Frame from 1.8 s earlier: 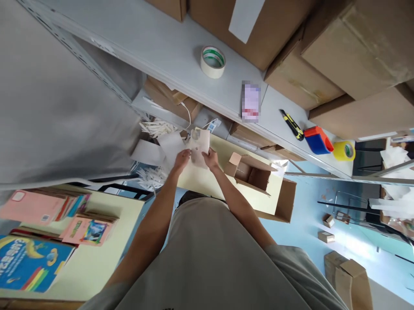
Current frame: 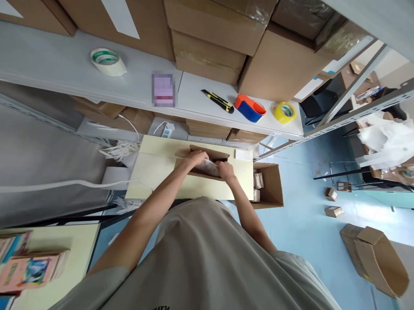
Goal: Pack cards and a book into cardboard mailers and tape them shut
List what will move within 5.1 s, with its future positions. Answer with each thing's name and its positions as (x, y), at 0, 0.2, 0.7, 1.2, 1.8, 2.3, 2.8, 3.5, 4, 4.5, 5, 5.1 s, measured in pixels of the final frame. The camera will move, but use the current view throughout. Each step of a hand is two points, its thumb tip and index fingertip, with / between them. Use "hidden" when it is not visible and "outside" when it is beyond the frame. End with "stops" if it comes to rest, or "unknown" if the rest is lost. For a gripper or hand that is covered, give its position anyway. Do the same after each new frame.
small cardboard mailer box: (207, 164) (207, 164) (207, 164) (206, 164) (208, 166) (208, 165) (209, 171) stops
orange and blue tape dispenser: (250, 108) (250, 108) (250, 108) (250, 108) (250, 108) (250, 108) (250, 108) (250, 108) (245, 107) (222, 140) (193, 159) (187, 165)
left hand: (207, 162)/(206, 161) (206, 166)/(208, 165) (180, 156)/(169, 149) (186, 152)/(188, 151) (197, 168)/(195, 158) (193, 162)/(195, 144) (192, 171)/(194, 164) (193, 166)/(192, 166) (229, 126)/(234, 122) (212, 156)/(212, 153) (173, 166)/(179, 159) (159, 162)/(173, 157)
right hand: (218, 167)/(215, 165) (218, 168)/(214, 170) (220, 177)/(229, 169) (218, 177)/(223, 171) (217, 184)/(218, 183) (225, 172)/(230, 156) (224, 174)/(223, 170) (223, 170)/(224, 171) (246, 112)/(250, 107) (219, 150)/(221, 146) (187, 169)/(192, 161) (182, 175)/(188, 166)

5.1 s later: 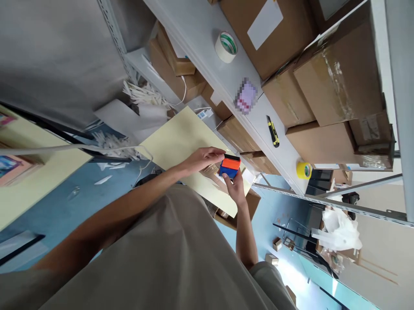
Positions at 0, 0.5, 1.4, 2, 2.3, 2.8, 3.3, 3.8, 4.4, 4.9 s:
orange and blue tape dispenser: (230, 167) (217, 172) (224, 161) (222, 161) (221, 163) (220, 168) (232, 177) (236, 184) (247, 192) (250, 199)
left hand: (225, 157)/(226, 155) (214, 156)/(211, 160) (207, 160)/(207, 161) (207, 164)/(208, 161) (209, 169)/(213, 166) (211, 175)/(214, 167) (212, 174)/(216, 169) (210, 177)/(215, 166) (211, 167)/(209, 166) (210, 167)/(208, 165)
right hand: (223, 173)/(225, 167) (214, 174)/(219, 178) (220, 159)/(232, 173) (214, 159)/(228, 172) (212, 161)/(227, 174) (214, 165)/(227, 177) (224, 174)/(237, 186) (229, 183)/(238, 186) (242, 191)/(246, 194) (244, 197)/(249, 197)

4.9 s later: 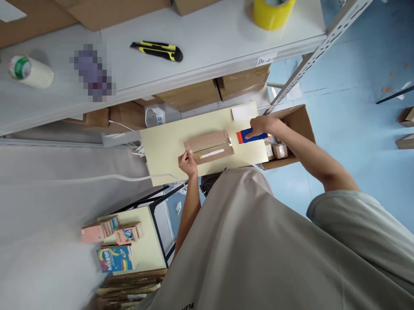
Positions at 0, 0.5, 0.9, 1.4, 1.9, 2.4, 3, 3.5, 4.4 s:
small cardboard mailer box: (209, 147) (209, 147) (209, 147) (209, 147) (209, 147) (210, 145) (210, 138) stops
orange and blue tape dispenser: (252, 135) (238, 143) (241, 130) (207, 27) (207, 31) stops
left hand: (188, 150)/(189, 150) (188, 151)/(189, 151) (205, 137)/(201, 129) (219, 78)/(217, 50) (188, 147)/(182, 142) (195, 150)/(193, 158) (196, 160)/(197, 153) (232, 123)/(227, 115) (238, 112)/(234, 112)
right hand: (243, 140)/(254, 132) (240, 145)/(243, 145) (243, 138)/(248, 134) (218, 49)/(215, 33) (221, 113)/(229, 100) (226, 139)/(231, 146) (237, 147)/(232, 142) (250, 116)/(251, 116) (250, 113)/(250, 113)

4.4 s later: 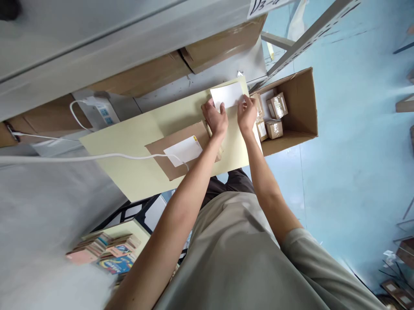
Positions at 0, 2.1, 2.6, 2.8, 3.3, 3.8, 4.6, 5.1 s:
white label with yellow corner mark: (227, 95) (236, 93) (249, 86) (253, 83) (269, 102) (244, 155) (199, 209) (200, 214)
left hand: (222, 99)/(216, 97) (229, 90)/(229, 93) (247, 95)/(239, 84) (250, 103)/(243, 86) (248, 111)/(244, 85) (211, 164)/(220, 158) (198, 252)/(195, 239) (204, 261)/(201, 250)
right hand: (240, 97)/(240, 94) (247, 81)/(247, 83) unknown

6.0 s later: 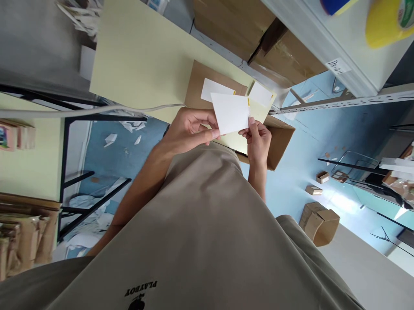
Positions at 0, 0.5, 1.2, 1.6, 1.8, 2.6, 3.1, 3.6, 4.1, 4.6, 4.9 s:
white label with yellow corner mark: (231, 113) (218, 103) (216, 96) (209, 104) (211, 106) (121, 53) (40, 25) (87, 43) (165, 54) (216, 93) (215, 104)
label backing paper: hidden hidden hidden hidden hidden (139, 75) outside hidden hidden hidden hidden
left hand: (222, 135)/(218, 134) (208, 124)/(203, 123) (209, 117)/(203, 118) (214, 117)/(210, 117) (212, 120)/(210, 120) (134, 82)/(126, 76) outside outside (151, 48)/(152, 64) (207, 81)/(196, 88) (210, 93)/(199, 101)
right hand: (251, 113)/(244, 128) (238, 105)/(234, 119) (238, 101)/(232, 116) (222, 115)/(222, 116) (212, 120)/(213, 120) (140, 67)/(152, 85) (29, 18)/(71, 60) (85, 42)/(111, 71) (161, 78)/(163, 87) (232, 113)/(230, 119) (230, 113)/(226, 121)

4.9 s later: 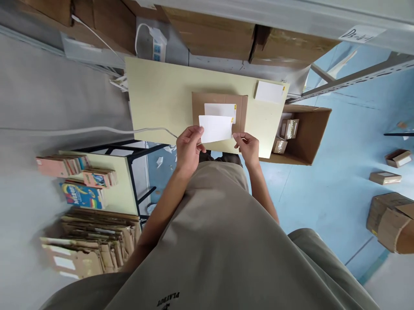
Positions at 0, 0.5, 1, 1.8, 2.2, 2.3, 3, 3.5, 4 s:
white label with yellow corner mark: (215, 128) (211, 127) (215, 121) (219, 113) (220, 113) (219, 113) (221, 113) (221, 112) (217, 112)
left hand: (205, 125)/(199, 132) (200, 126)/(195, 131) (202, 117)/(199, 122) (206, 109)/(204, 114) stops
right hand: (232, 131)/(233, 137) (227, 132)/(228, 139) (232, 124)/(233, 131) (237, 116)/(234, 123) (237, 118)/(235, 123) (237, 118)/(235, 123) (236, 108)/(237, 113) (229, 105)/(231, 110) (218, 103)/(218, 108)

